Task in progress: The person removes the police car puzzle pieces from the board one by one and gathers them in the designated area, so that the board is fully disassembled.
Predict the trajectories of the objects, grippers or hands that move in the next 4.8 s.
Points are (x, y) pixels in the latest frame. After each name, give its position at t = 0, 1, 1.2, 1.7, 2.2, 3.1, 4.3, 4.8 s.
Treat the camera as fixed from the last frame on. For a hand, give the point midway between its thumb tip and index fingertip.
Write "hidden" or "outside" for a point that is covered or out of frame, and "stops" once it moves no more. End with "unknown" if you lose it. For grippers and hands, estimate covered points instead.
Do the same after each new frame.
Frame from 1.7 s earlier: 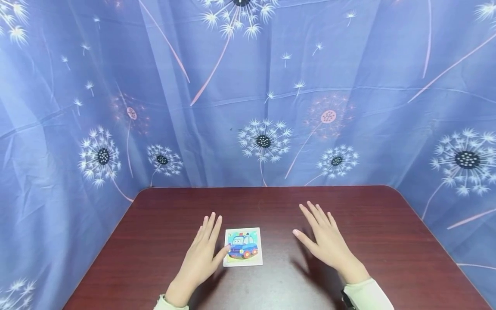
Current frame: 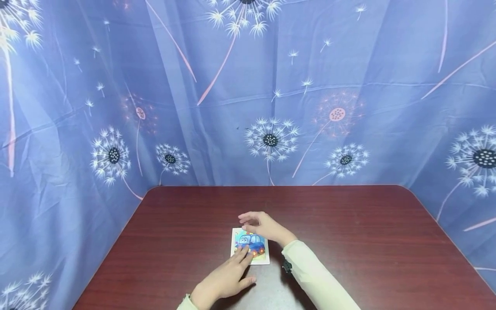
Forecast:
turquoise corner puzzle piece: (239, 235) (240, 235) (240, 235) (243, 233) (240, 233) (273, 220) (287, 225) (287, 226)
right hand: (243, 223) (244, 234) (243, 236) (244, 236) (244, 230) (278, 217) (291, 224) (292, 224)

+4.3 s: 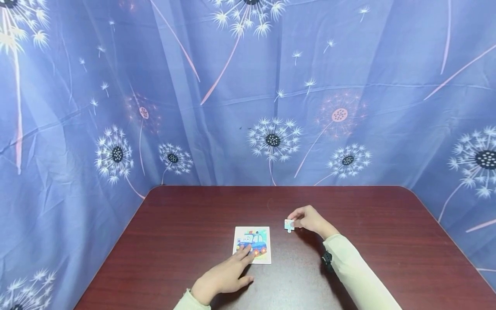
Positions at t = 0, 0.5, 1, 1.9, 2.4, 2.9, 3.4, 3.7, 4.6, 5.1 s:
puzzle piece with red siren: (253, 233) (253, 233) (253, 233) (253, 233) (253, 233) (252, 234) (252, 233) (252, 232) (257, 228) (273, 223)
right hand: (293, 224) (294, 224) (293, 224) (273, 220) (251, 232) (251, 236) (253, 234) (254, 233) (261, 227) (276, 221)

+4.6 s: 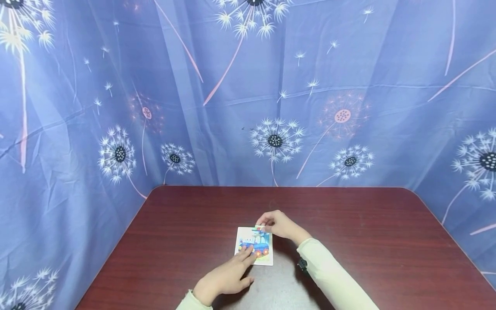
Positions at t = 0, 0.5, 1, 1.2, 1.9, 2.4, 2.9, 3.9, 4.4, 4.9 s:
puzzle piece with red siren: (259, 229) (275, 224) (294, 223) (299, 223) (309, 226) stops
right hand: (263, 227) (278, 222) (296, 221) (302, 220) (311, 225) (313, 225) (300, 218) (264, 235) (264, 239) (266, 232)

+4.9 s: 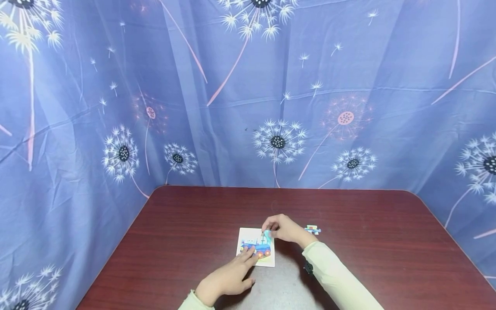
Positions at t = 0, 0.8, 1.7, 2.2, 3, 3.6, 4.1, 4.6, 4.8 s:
turquoise and white corner puzzle piece: (268, 235) (270, 231) (303, 222) (324, 226) (331, 230) stops
right hand: (269, 233) (272, 229) (305, 219) (326, 223) (335, 229) (336, 229) (336, 226) (313, 212) (299, 213)

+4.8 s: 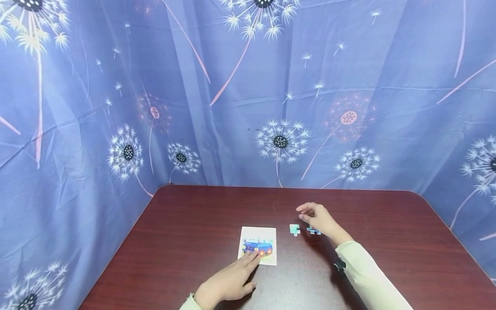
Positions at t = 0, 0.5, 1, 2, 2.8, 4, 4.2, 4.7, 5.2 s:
puzzle piece with blue car hood: (249, 245) (249, 245) (249, 245) (249, 242) (253, 235) (295, 242) (296, 244) stops
right hand: (302, 213) (266, 223) (252, 239) (252, 243) (256, 232) (299, 239) (300, 241) (300, 242) (297, 238)

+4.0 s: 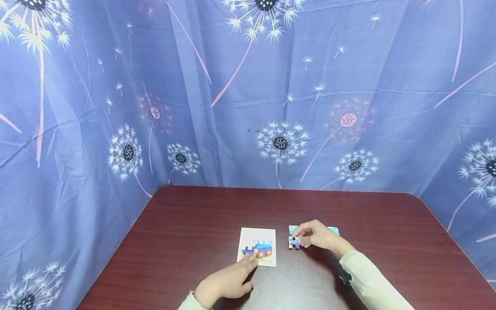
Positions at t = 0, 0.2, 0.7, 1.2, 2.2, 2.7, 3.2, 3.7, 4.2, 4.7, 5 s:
blue cross-shaped puzzle piece: (259, 246) (259, 246) (259, 246) (259, 246) (259, 245) (260, 245) (259, 244) (262, 240) (280, 236) (301, 238) (312, 242)
right hand: (298, 240) (300, 242) (299, 243) (297, 239) (262, 242) (264, 243) (263, 240) (266, 234) (284, 229) (305, 233) (316, 235)

